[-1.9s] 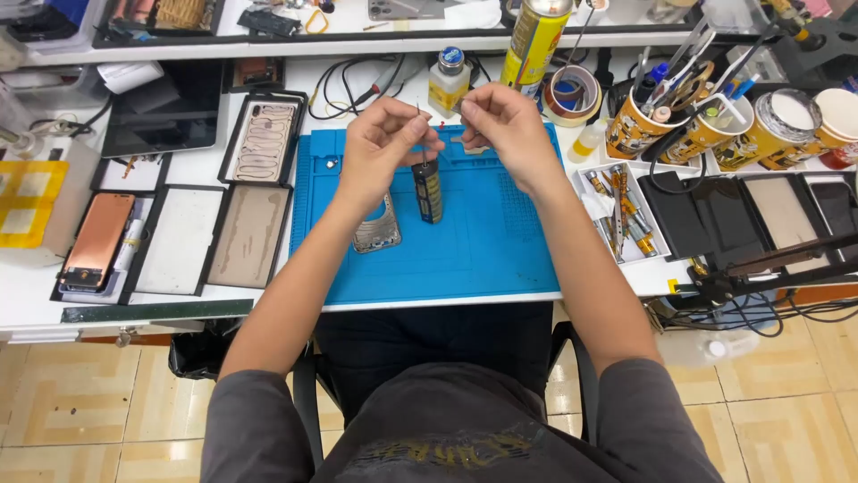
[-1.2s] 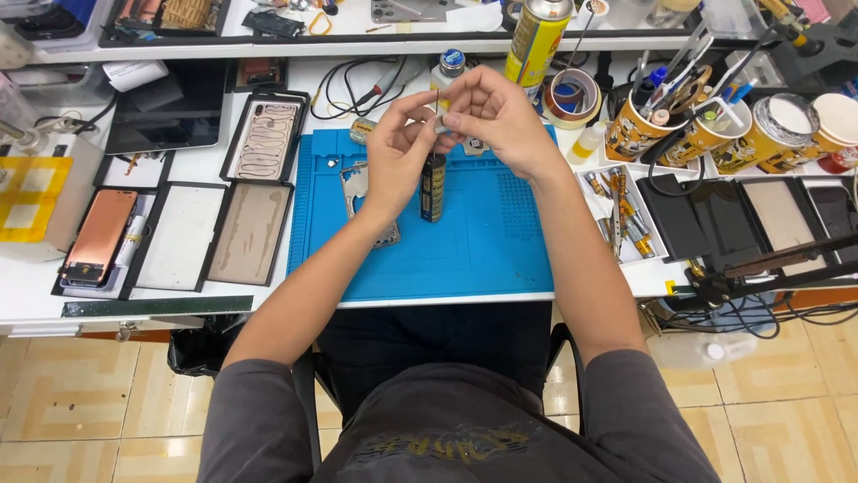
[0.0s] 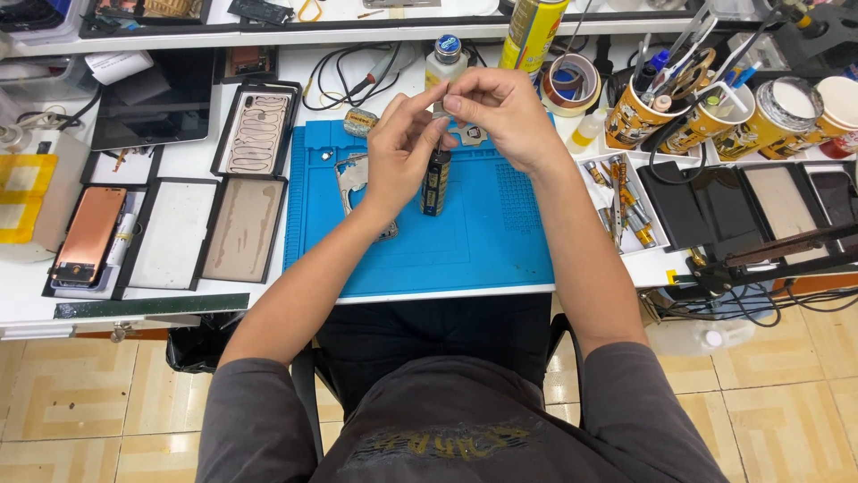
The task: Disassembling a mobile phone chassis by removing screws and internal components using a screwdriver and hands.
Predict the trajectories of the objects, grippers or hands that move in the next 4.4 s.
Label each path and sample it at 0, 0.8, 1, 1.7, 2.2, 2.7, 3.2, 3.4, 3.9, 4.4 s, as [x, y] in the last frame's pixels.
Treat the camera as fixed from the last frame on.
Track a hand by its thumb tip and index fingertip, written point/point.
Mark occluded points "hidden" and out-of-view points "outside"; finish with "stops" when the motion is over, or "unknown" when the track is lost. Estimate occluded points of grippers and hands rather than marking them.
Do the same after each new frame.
left hand: [444, 122]/[443, 86] [445, 124]/[443, 90] [447, 123]/[443, 86] [449, 125]/[446, 87] [452, 126]/[447, 83] [454, 127]/[451, 88] [455, 130]/[450, 89] [452, 131]/[449, 94] [445, 122]/[415, 63] [444, 126]/[425, 83]

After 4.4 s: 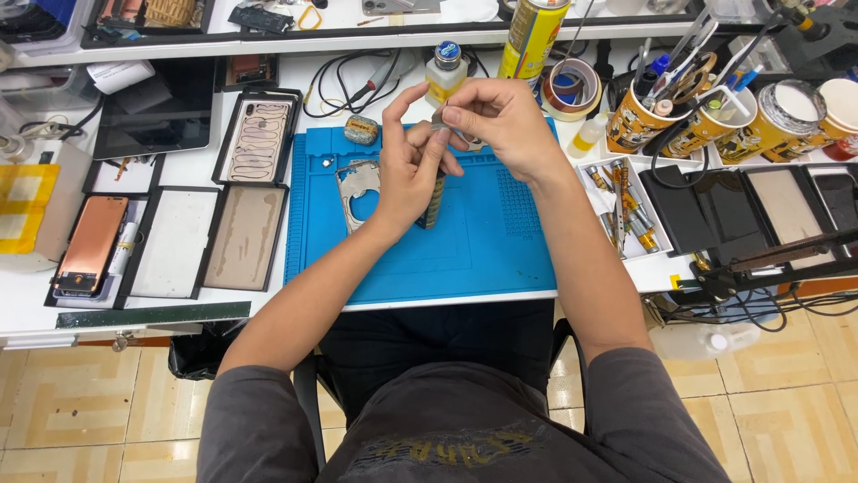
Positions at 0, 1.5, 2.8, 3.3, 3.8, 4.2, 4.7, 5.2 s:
left hand: [445, 133]/[426, 90] [441, 137]/[424, 102] [446, 138]/[427, 104] [441, 143]/[429, 113] [451, 136]/[445, 125] [450, 136]/[450, 134] [443, 140]/[437, 153] [453, 142]/[449, 138]

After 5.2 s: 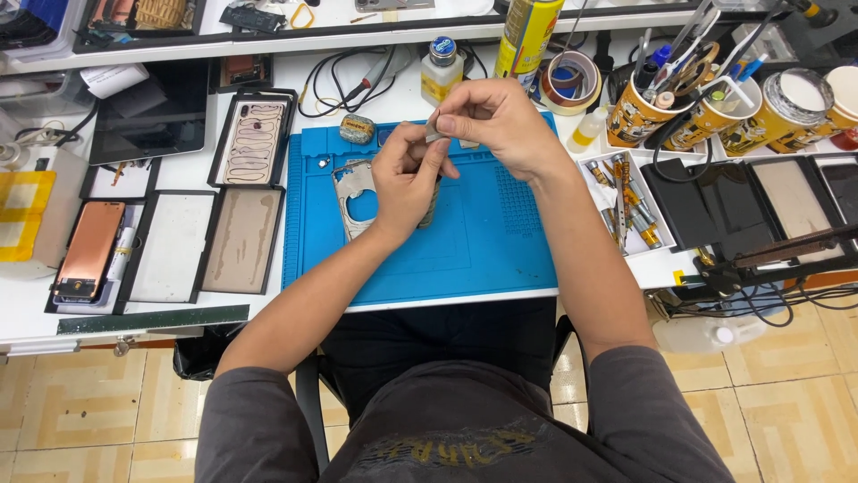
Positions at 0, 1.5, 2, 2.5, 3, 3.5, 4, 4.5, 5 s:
left hand: [446, 142]/[441, 138] [441, 138]/[439, 138] [440, 142]/[431, 162] [437, 142]/[425, 163] [447, 145]/[445, 139] [444, 145]/[435, 161] [443, 144]/[431, 164] [446, 143]/[440, 151] [445, 146]/[435, 149]

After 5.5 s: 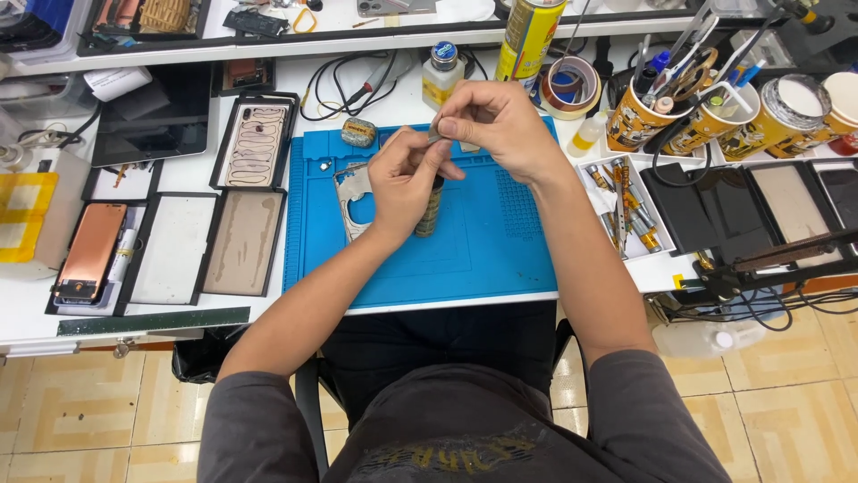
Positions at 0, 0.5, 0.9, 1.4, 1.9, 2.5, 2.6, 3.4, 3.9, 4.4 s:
black and gold electric rotary tool with thin metal shaft: [430, 207] [432, 212] [431, 216] [433, 210] [432, 212] [431, 214] [431, 214] [429, 217] [429, 212] [411, 200]
small metal razor blade: [436, 133] [438, 137] [436, 140] [441, 139] [443, 142] [439, 141] [440, 142] [438, 141] [469, 87] [461, 111]
left hand: [447, 146]/[444, 153] [442, 151]/[433, 170] [441, 153]/[432, 171] [451, 150]/[443, 148] [451, 155]/[443, 159] [445, 152]/[430, 177] [446, 153]/[433, 178] [444, 151]/[434, 175] [452, 149]/[448, 138] [390, 105]/[404, 102]
right hand: [437, 127]/[438, 121] [440, 132]/[439, 127] [438, 135]/[437, 131] [442, 133]/[440, 126] [444, 133]/[442, 130] [441, 133]/[440, 130] [441, 132]/[439, 131] [439, 132]/[437, 131] [475, 80]/[473, 78] [462, 98]/[462, 95]

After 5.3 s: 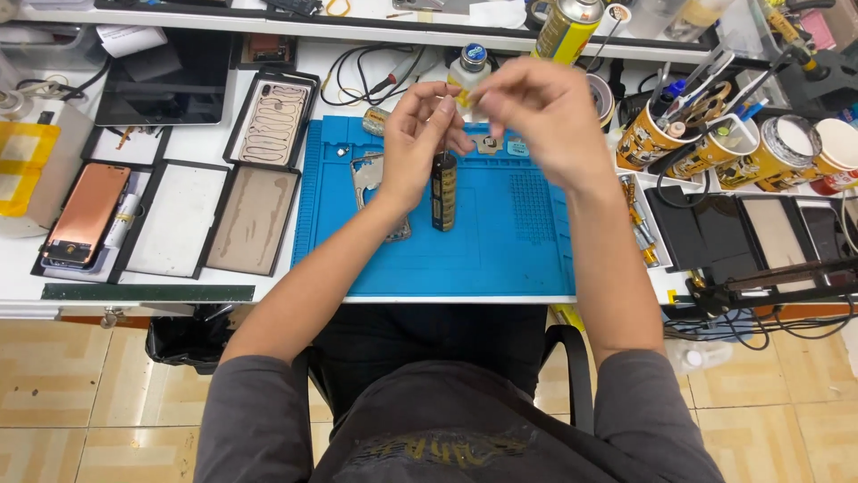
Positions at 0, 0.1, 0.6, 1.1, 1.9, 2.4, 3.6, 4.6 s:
black and gold electric rotary tool with thin metal shaft: [442, 192] [446, 194] [465, 194] [463, 195] [469, 199] [468, 199] [453, 190] [520, 170]
small metal razor blade: [473, 103] [502, 84] [511, 89] [507, 92] [488, 126] [487, 124] [533, 165] hidden
left hand: [450, 105]/[456, 95] [456, 110]/[462, 96] [480, 125]/[482, 91] [477, 124]/[478, 85] [485, 138]/[489, 130] [484, 138]/[488, 129] [436, 81]/[438, 89] [425, 103]/[430, 105]
right hand: [474, 110]/[470, 106] [508, 77]/[504, 72] [512, 87]/[507, 78] [513, 89]/[513, 85] [491, 114]/[482, 103] [491, 112]/[481, 107] [430, 192]/[418, 157] [488, 180]/[474, 166]

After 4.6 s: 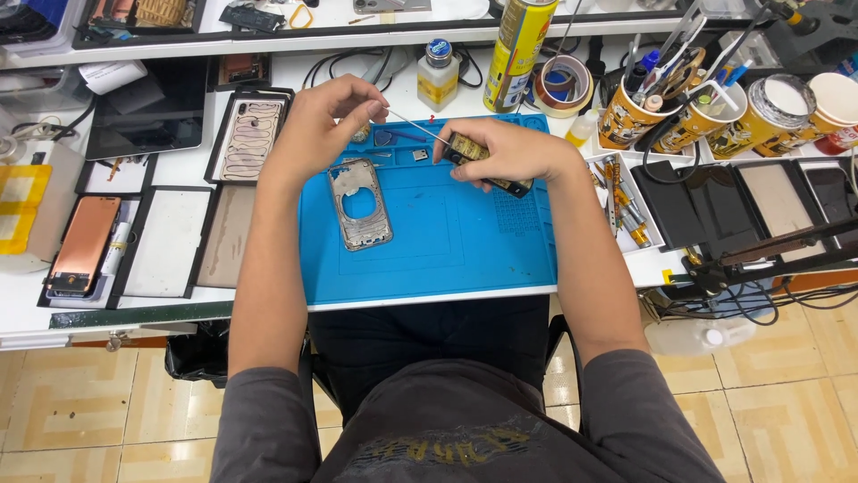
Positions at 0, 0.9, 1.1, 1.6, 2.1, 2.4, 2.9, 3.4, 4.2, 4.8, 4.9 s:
black and gold electric rotary tool with thin metal shaft: [483, 162] [487, 160] [480, 158] [476, 161] [465, 164] [445, 158] [477, 127] [446, 134] [440, 143] stops
silver phone chassis with round cutout: [359, 204] [359, 204] [359, 204] [359, 204] [358, 197] [379, 163] [410, 127] [384, 119] stops
left hand: [377, 105]/[383, 107] [288, 54]/[294, 52] [223, 54]/[244, 56] outside [386, 204]/[328, 167] [406, 181]/[346, 129] [370, 78]/[436, 83] [355, 85]/[395, 73] [356, 82]/[390, 52] stops
right hand: [451, 175]/[437, 163] [455, 174]/[440, 161] [450, 171]/[439, 155] [446, 173]/[436, 155] [424, 160]/[432, 151] [400, 150]/[419, 128] [440, 101]/[460, 89] [416, 146]/[401, 86] [423, 148]/[392, 105] [430, 148]/[396, 106] [431, 147]/[394, 105]

